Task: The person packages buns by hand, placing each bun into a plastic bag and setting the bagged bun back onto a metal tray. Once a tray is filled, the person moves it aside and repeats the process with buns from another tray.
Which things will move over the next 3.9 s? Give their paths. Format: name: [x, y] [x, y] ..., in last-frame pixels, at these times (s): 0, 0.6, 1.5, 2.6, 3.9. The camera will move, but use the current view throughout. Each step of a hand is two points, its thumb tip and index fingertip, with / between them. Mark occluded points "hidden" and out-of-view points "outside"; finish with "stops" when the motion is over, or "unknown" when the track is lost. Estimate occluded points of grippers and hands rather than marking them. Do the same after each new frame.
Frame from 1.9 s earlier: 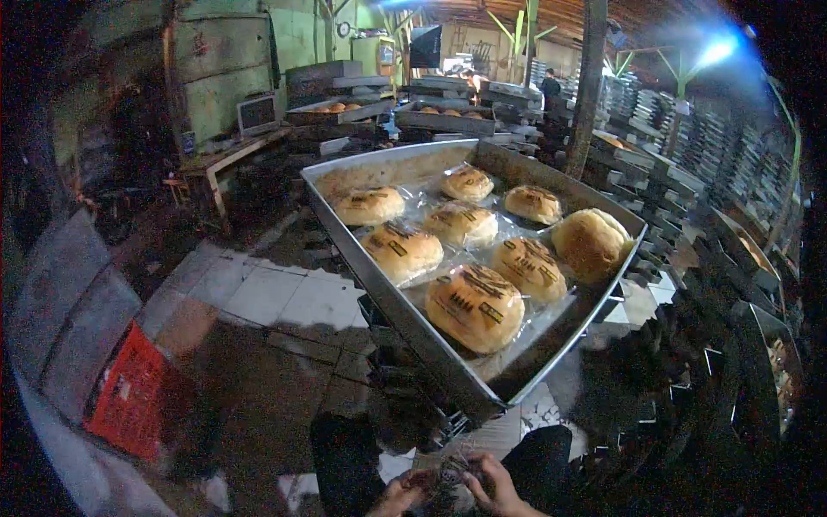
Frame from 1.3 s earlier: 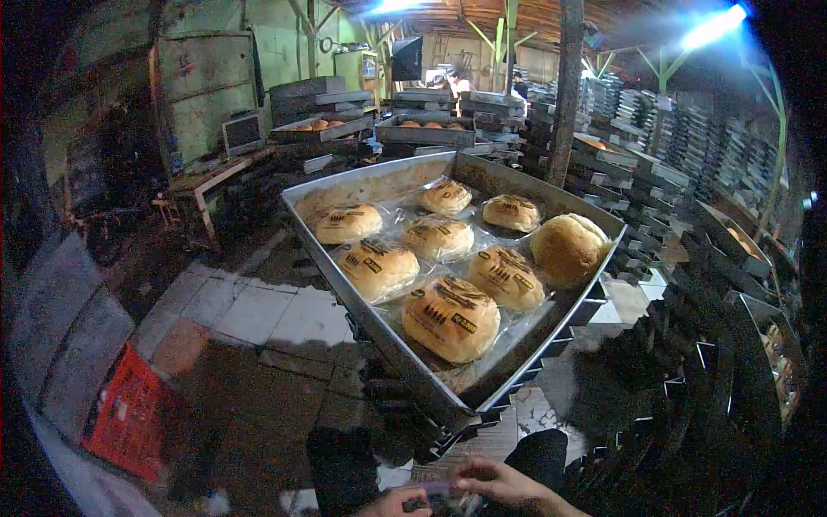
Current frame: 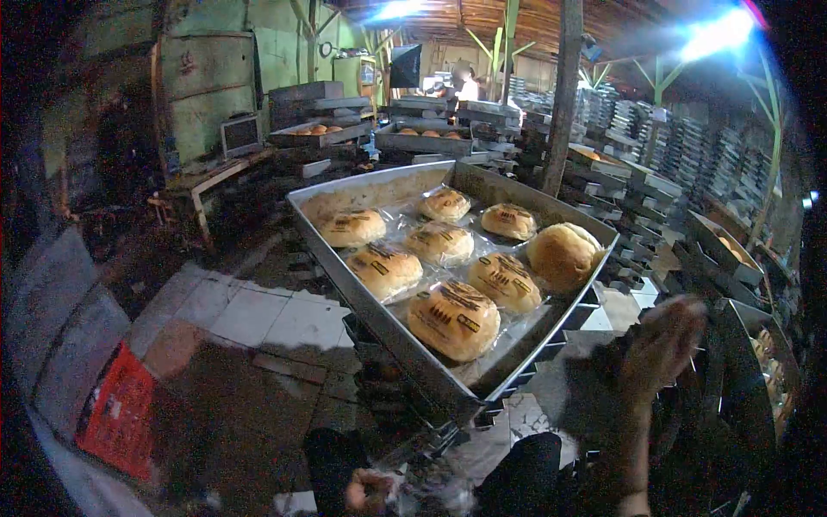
round golden bun: [563, 255] [563, 243] [484, 457] [381, 460] [375, 464]
clear printed plastic bag: [416, 465] [398, 458] [412, 454] [386, 463] [380, 467]
left hand: [387, 476]/[384, 480] [384, 483]/[385, 480] [350, 469]/[338, 461] [346, 452]/[373, 439] [337, 457]/[359, 441]
right hand: [639, 301]/[645, 291] [564, 208]/[563, 199] [479, 469]/[483, 453] [425, 489]/[420, 473] [425, 516]/[421, 501]

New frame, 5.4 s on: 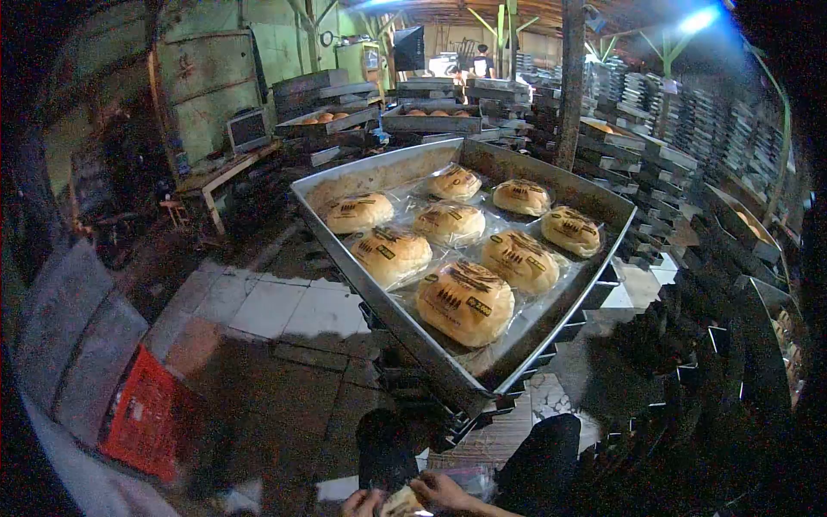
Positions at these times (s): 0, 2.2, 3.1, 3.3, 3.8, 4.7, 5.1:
metal baking tray: [468, 256] [468, 256] [468, 256] [468, 256] [462, 268] hidden [793, 358]
round golden bun: [402, 501] [559, 451] [493, 177] [482, 164] [465, 185] hidden hidden
clear printed plastic bag: [402, 501] [559, 451] [490, 176] [478, 163] [465, 185] hidden hidden
left hand: [375, 494]/[381, 494] [334, 501]/[342, 494] [416, 443]/[409, 438] [418, 438]/[414, 436] [355, 433]/[373, 420] unknown
right hand: [412, 476]/[418, 484] [541, 476]/[559, 431] [481, 183]/[450, 159] [455, 155]/[456, 152] [616, 226]/[616, 230] unknown

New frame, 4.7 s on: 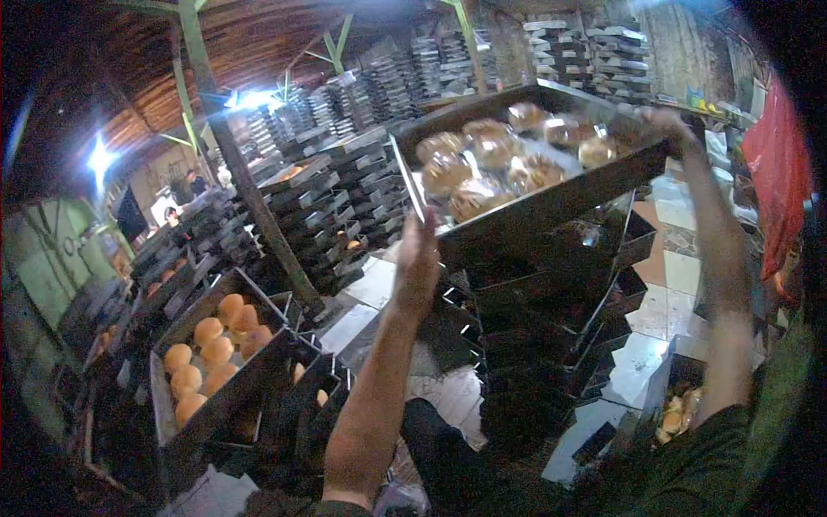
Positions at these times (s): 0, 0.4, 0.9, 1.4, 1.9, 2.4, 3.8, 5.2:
metal baking tray: [523, 168] [537, 183] [532, 169] [532, 169] hidden hidden hidden hidden
round golden bun: [526, 116] [555, 146] [535, 150] hidden hidden hidden hidden hidden
clear printed plastic bag: [526, 116] [555, 146] [535, 150] hidden hidden hidden hidden hidden
round golden bun: [190, 410] [190, 410] [190, 410] [190, 410] [190, 410] [190, 410] [175, 403] outside
clear printed plastic bag: hidden hidden hidden hidden [378, 506] [333, 491] outside outside
left hand: [424, 210]/[437, 215] [477, 252]/[474, 233] [362, 514]/[367, 513] [363, 509]/[360, 511] [364, 509]/[363, 510] [329, 508]/[329, 502] outside outside
right hand: [645, 127]/[644, 122] [660, 137]/[663, 148] [406, 507]/[393, 502] [406, 512]/[392, 512] [384, 494]/[380, 493] [323, 456]/[324, 453] [167, 402]/[172, 390] outside

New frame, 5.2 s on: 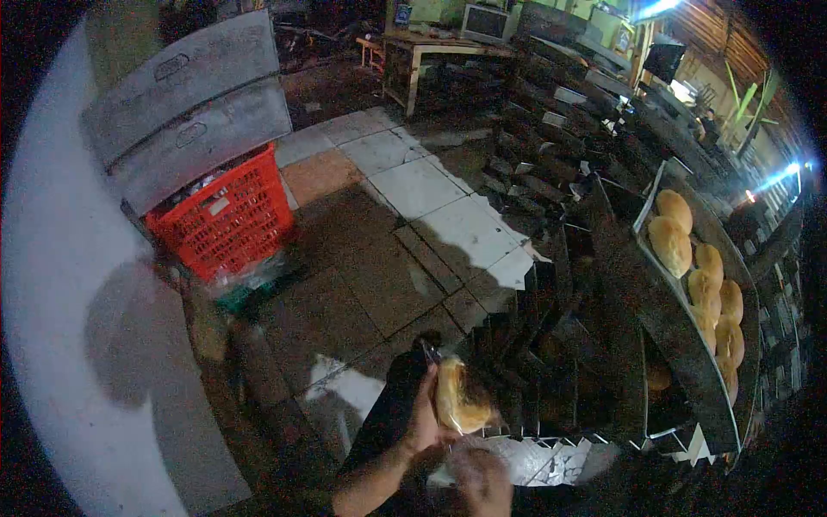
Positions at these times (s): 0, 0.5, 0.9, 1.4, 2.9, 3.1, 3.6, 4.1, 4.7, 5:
round golden bun: [461, 396] [476, 424] [472, 425] [462, 436] [417, 436] [418, 465] [718, 274] [663, 266] stops
clear printed plastic bag: [461, 398] [470, 423] [461, 427] [449, 438] [416, 434] [416, 464] [716, 264] [663, 265] stops
left hand: [433, 372]/[461, 369] [465, 402]/[496, 400] [479, 414]/[502, 411] [474, 420]/[496, 423] [401, 450]/[403, 451] [399, 473]/[400, 469] [416, 462]/[428, 460] [482, 460]/[483, 453] [484, 474]/[479, 462] [489, 470]/[489, 451]
right hand: [453, 480]/[477, 454] [496, 502]/[486, 500] [484, 516]/[483, 513] outside [460, 469]/[459, 464] [466, 505]/[474, 504] [791, 310]/[790, 295] [456, 507]/[461, 493] [491, 490]/[504, 475] [493, 499]/[503, 488]

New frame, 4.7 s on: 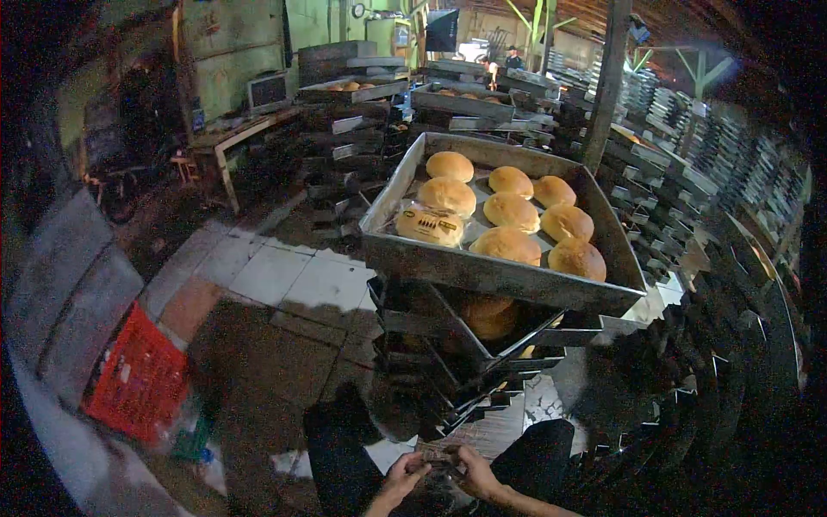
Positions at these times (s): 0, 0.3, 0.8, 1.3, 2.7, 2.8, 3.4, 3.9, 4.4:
round golden bun: [505, 248] [505, 248] [505, 248] [505, 248] [501, 234] [547, 206] [451, 450] [390, 448] [372, 428]
clear printed plastic bag: [441, 465] [432, 464] [426, 471] [425, 453] [382, 417] [392, 418] [421, 438] [384, 439] [377, 431]
left hand: [430, 463]/[422, 456] [427, 457]/[419, 444] [402, 451]/[409, 447] [400, 442]/[396, 436] [364, 440]/[367, 436] [360, 444]/[366, 440] [394, 445]/[387, 427] [331, 423]/[374, 404] [324, 416]/[358, 402]
right hand: [450, 471]/[453, 454] [447, 477]/[449, 464] [438, 463]/[435, 453] [492, 418]/[452, 422] [511, 220]/[511, 215] [559, 201]/[546, 192] [447, 473]/[469, 438] [378, 514]/[374, 453] [418, 474]/[418, 463]

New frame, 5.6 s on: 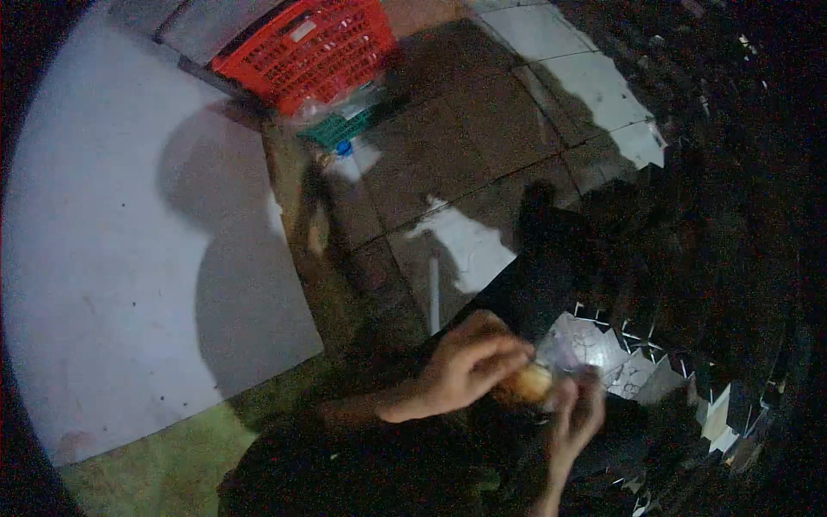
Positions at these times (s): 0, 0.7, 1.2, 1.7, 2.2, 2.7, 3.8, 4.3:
round golden bun: [523, 383] [520, 339] hidden [803, 318] stops
clear printed plastic bag: [530, 377] [523, 342] hidden hidden hidden hidden hidden hidden
clear printed plastic bag: hidden hidden hidden hidden [562, 372] [608, 418] [636, 318] [670, 364]
left hand: [512, 344]/[515, 334] [499, 330]/[482, 322] [467, 315]/[482, 316] [570, 351]/[573, 356] [572, 358]/[569, 347] [588, 423]/[591, 410] [596, 331]/[598, 332] [642, 353]/[645, 341]
right hand: [568, 380]/[570, 371] [554, 373]/[552, 368] unknown

